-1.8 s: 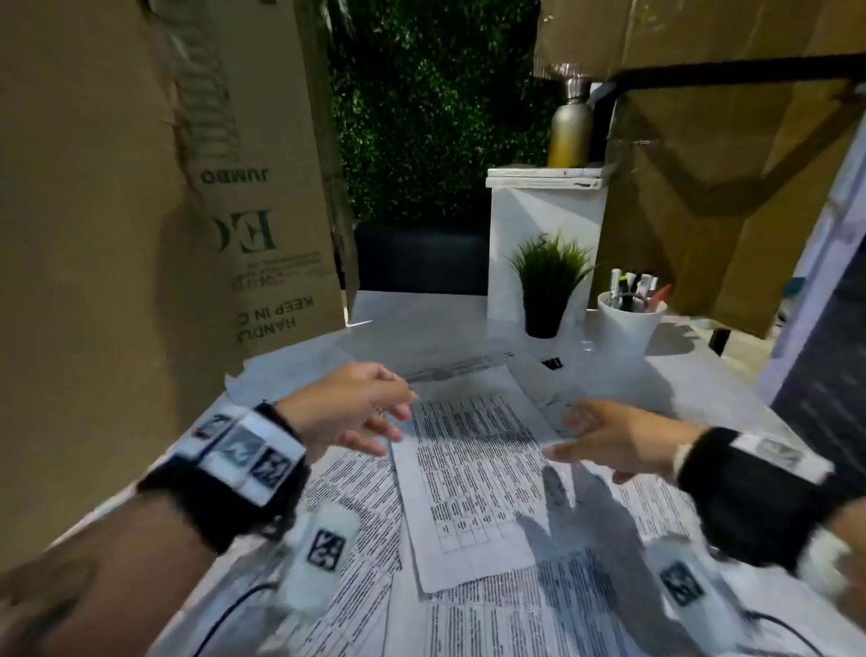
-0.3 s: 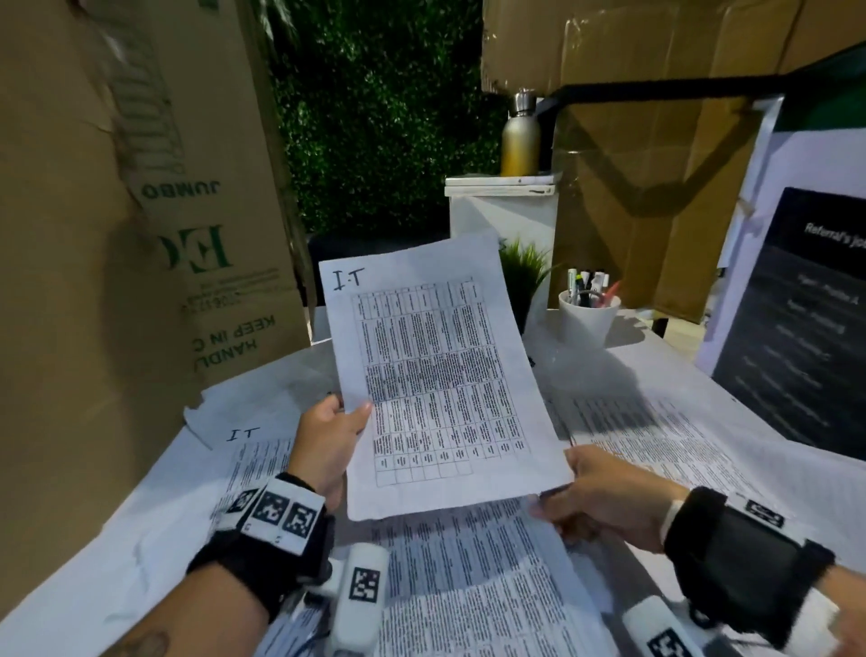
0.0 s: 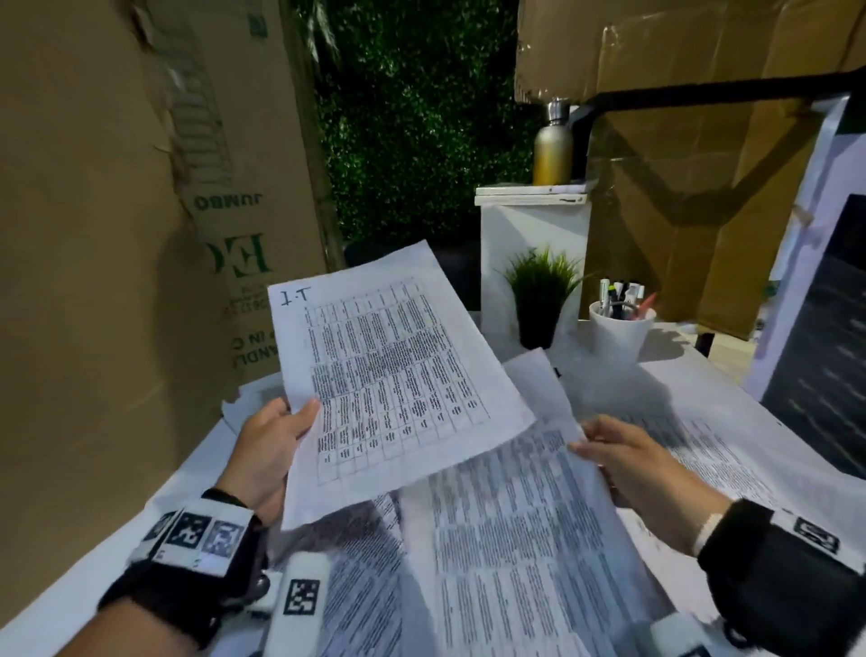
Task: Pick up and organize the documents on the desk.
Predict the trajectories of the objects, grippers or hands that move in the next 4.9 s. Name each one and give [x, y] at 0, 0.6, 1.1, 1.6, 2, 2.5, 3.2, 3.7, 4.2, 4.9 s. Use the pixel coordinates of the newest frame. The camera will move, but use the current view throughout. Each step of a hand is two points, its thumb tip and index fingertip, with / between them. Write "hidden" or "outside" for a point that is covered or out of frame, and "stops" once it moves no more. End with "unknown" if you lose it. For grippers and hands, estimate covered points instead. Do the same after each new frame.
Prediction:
stack of printed sheets with I.T top page: [390, 382] [519, 455] [546, 414] [425, 415] [425, 422] [549, 432] [513, 394] [491, 381] [463, 390] [175, 466]
printed table sheet: [704, 458] [704, 458] [739, 477] [755, 485] [747, 449] [709, 308] hidden hidden hidden hidden
left hand: [313, 409]/[330, 405] [433, 443]/[403, 402] [493, 411]/[461, 455] [368, 390]/[363, 392] [367, 413]/[398, 412] [494, 420]/[479, 418] [415, 365]/[404, 334] [378, 352]/[376, 317] [388, 356]/[380, 348] [122, 425]/[106, 446]
right hand: [567, 445]/[569, 458] [650, 362]/[583, 374] [679, 342]/[642, 326] [726, 507]/[770, 458] [751, 443]/[792, 464] [720, 346]/[699, 360] [617, 366]/[599, 322] [588, 326]/[582, 283] [519, 338]/[518, 309] [432, 503]/[472, 480]

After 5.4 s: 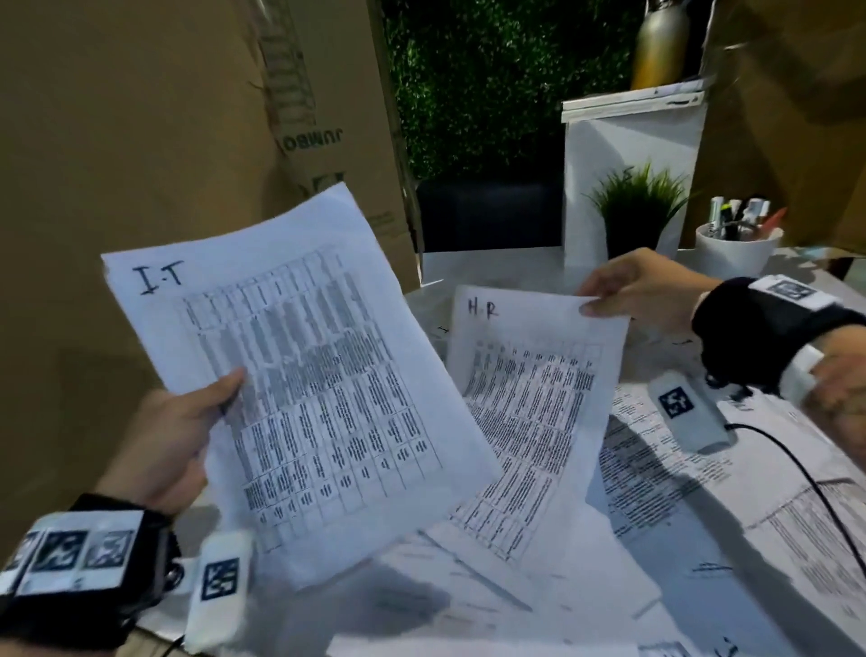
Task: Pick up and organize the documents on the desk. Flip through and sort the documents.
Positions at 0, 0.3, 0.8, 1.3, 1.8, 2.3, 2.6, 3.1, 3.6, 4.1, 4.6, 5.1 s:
stack of printed sheets with I.T top page: [309, 393] [399, 393] [262, 419] [295, 435] [310, 434] [337, 417] [442, 367] [543, 323] [538, 270] [448, 310] [469, 363] [554, 362]
table sheet marked H.R: [525, 427] [535, 347] hidden hidden hidden hidden hidden hidden hidden hidden hidden hidden
table sheet marked I.T: [452, 398] [452, 398] [452, 398] [446, 398] [508, 474] [554, 419] [617, 280] hidden hidden hidden hidden hidden
printed table sheet: [562, 324] [562, 324] [562, 324] [562, 324] [562, 324] [562, 324] [562, 324] [562, 324] [562, 324] [562, 324] [674, 401] [735, 332]
left hand: [242, 376]/[255, 367] [324, 372]/[348, 372] [168, 409]/[183, 407] [233, 420]/[229, 400] [234, 409]/[252, 389] [261, 393]/[279, 382] [372, 344]/[383, 343] [459, 300]/[460, 276] [477, 276]/[440, 232] [388, 306]/[384, 306] [413, 357]/[405, 343] [498, 333]/[480, 309]
right hand: [580, 314]/[581, 309] [508, 274]/[503, 276] [504, 427]/[517, 384] [451, 386]/[480, 370] [556, 416]/[576, 410] [565, 361]/[559, 336] [591, 244]/[572, 237] [703, 149]/[643, 162] [661, 223]/[643, 194] [633, 299]/[640, 316] [685, 343]/[700, 340] [656, 223]/[636, 230]

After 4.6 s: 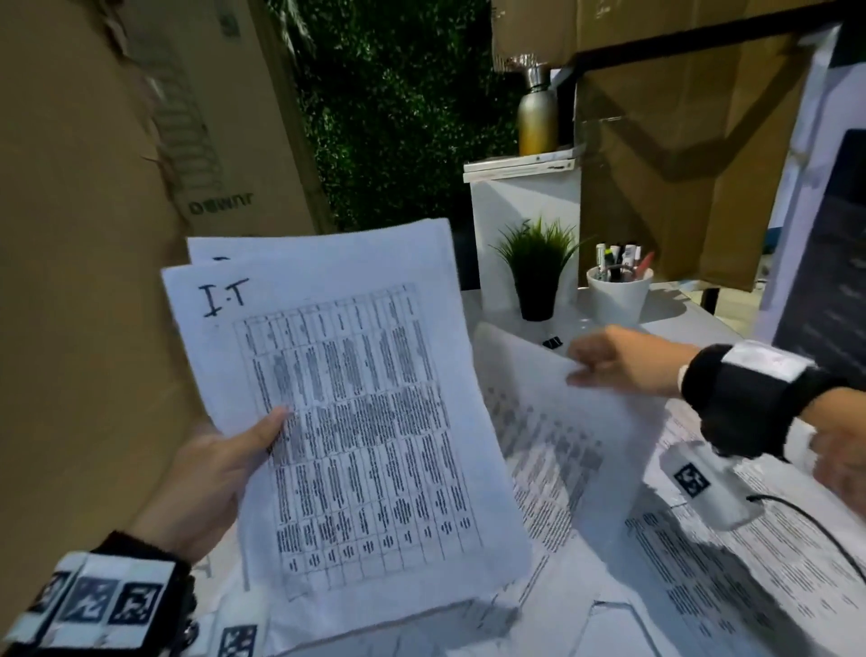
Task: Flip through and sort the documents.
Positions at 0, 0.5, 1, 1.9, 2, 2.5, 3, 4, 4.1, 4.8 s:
stack of printed sheets with I.T top page: [359, 427] [434, 420] [357, 360] [326, 391] [339, 385] [401, 357] [403, 381] [316, 396] [310, 394] [334, 378]
printed table sheet: [558, 440] [587, 378] hidden hidden hidden hidden hidden hidden hidden hidden
printed sheet with small handwritten heading: hidden hidden hidden [489, 354] [489, 331] [545, 282] hidden hidden hidden hidden
printed text sheet: hidden hidden hidden hidden hidden hidden hidden [480, 380] [480, 380] [477, 290]
left hand: [289, 431]/[298, 411] [371, 400]/[367, 372] [313, 399]/[317, 373] [275, 389]/[268, 374] [274, 378]/[274, 366] [319, 351]/[338, 335] [329, 385]/[299, 346] [259, 403]/[261, 385] [254, 405]/[257, 385] [271, 392]/[287, 369]
right hand: [567, 384]/[581, 379] [519, 284]/[505, 289] [443, 352]/[437, 345] [527, 318]/[537, 312] [528, 278]/[531, 274] [480, 219]/[479, 226] [475, 310]/[469, 285] [518, 384]/[540, 361] [520, 387]/[541, 361] [524, 322]/[520, 309]

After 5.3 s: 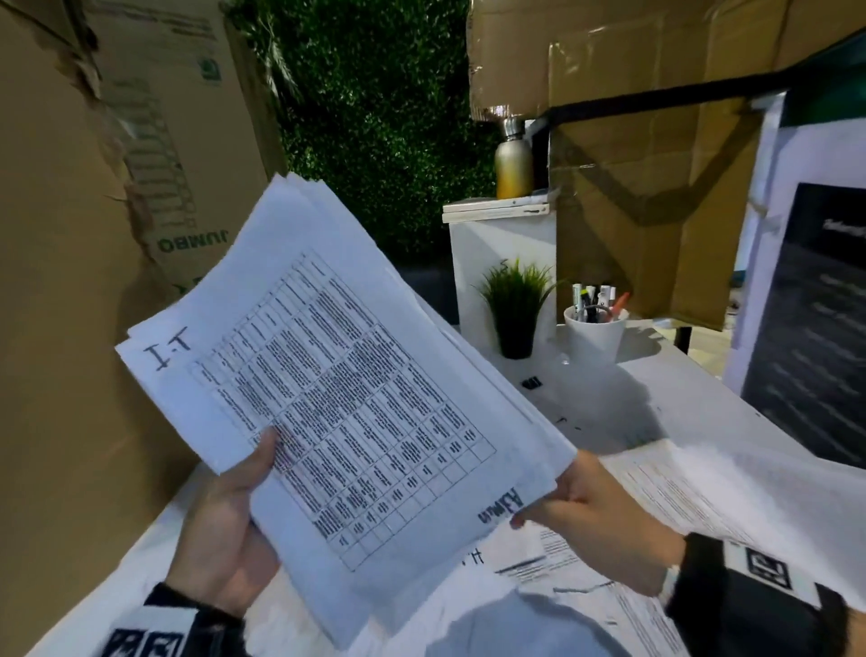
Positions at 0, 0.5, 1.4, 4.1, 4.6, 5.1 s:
stack of printed sheets with I.T top page: [345, 413] [341, 382] [118, 478] [266, 489] [116, 487] [237, 475]
sparsely printed white sheet: [474, 616] [474, 616] outside hidden hidden hidden
table sheet marked ADMIN: hidden hidden hidden hidden [402, 623] [450, 447]
left hand: [270, 428]/[291, 395] [257, 400]/[226, 351] [32, 517]/[53, 489] [212, 524]/[207, 541] [18, 522]/[58, 504] [150, 508]/[183, 483]
right hand: [510, 506]/[478, 458] [436, 412]/[425, 382] [407, 595]/[431, 577] [374, 398]/[346, 432] [417, 518]/[430, 487] [474, 351]/[471, 349]

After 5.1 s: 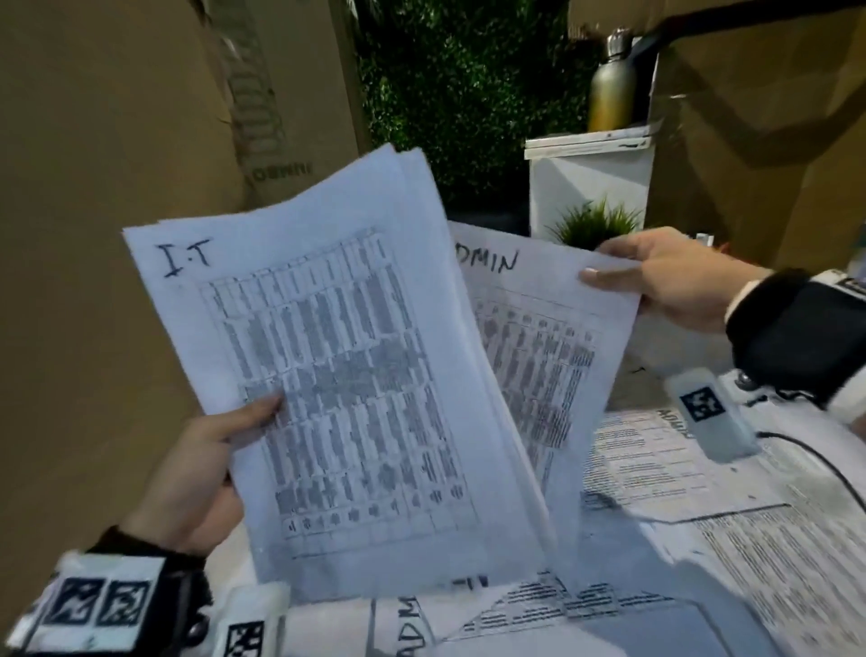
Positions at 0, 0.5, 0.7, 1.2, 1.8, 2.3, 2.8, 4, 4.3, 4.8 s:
stack of printed sheets with I.T top page: [345, 379] [385, 370] [305, 349] [270, 399] [348, 348] [412, 293] [440, 367] [256, 436] [273, 432] [315, 362]
white printed sheet: hidden hidden hidden [448, 426] [463, 265] [567, 292] hidden hidden hidden hidden
printed table sheet: hidden hidden hidden hidden hidden hidden hidden [425, 430] [431, 398] [462, 321]
left hand: [276, 398]/[302, 380] [316, 378]/[326, 360] [253, 372]/[254, 351] [210, 418]/[216, 392] [285, 363]/[318, 361] [352, 309]/[329, 290] [386, 381]/[382, 352] [179, 432]/[180, 400] [198, 426]/[201, 397] [248, 357]/[261, 373]
right hand: [579, 278]/[573, 278] [490, 262]/[464, 253] [476, 214]/[447, 287] [428, 390]/[457, 369] [483, 337]/[483, 335] [573, 284]/[541, 285] [512, 356]/[492, 322] [426, 414]/[444, 386] [445, 357]/[436, 325] [426, 234]/[408, 234]

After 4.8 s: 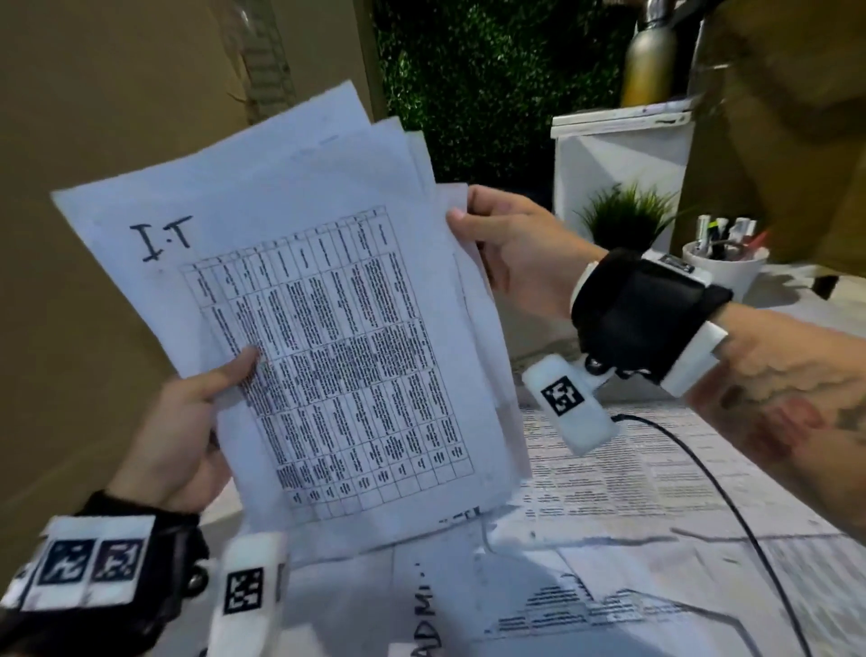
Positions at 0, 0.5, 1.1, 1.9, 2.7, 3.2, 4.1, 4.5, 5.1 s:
stack of printed sheets with I.T top page: [332, 352] [417, 301] [431, 361] [421, 391] [547, 339] [562, 389] [544, 398] [555, 350] [524, 367]
text sheet marked ADMIN: [616, 477] [616, 477] [616, 477] [654, 443] hidden hidden hidden hidden hidden
left hand: [263, 346]/[276, 364] [351, 305]/[298, 279] [378, 375]/[367, 391] [369, 400]/[356, 375] [466, 345]/[444, 307] [502, 380]/[481, 313] [478, 404]/[461, 345] [446, 315]/[438, 274] [451, 375]/[445, 375]
right hand: [448, 218]/[429, 218] [533, 292]/[513, 246] [580, 336]/[555, 341] [619, 384]/[626, 371] [655, 341]/[633, 304] [637, 349]/[614, 287] [696, 285]/[636, 121] [654, 279]/[645, 242] [646, 289]/[604, 314]

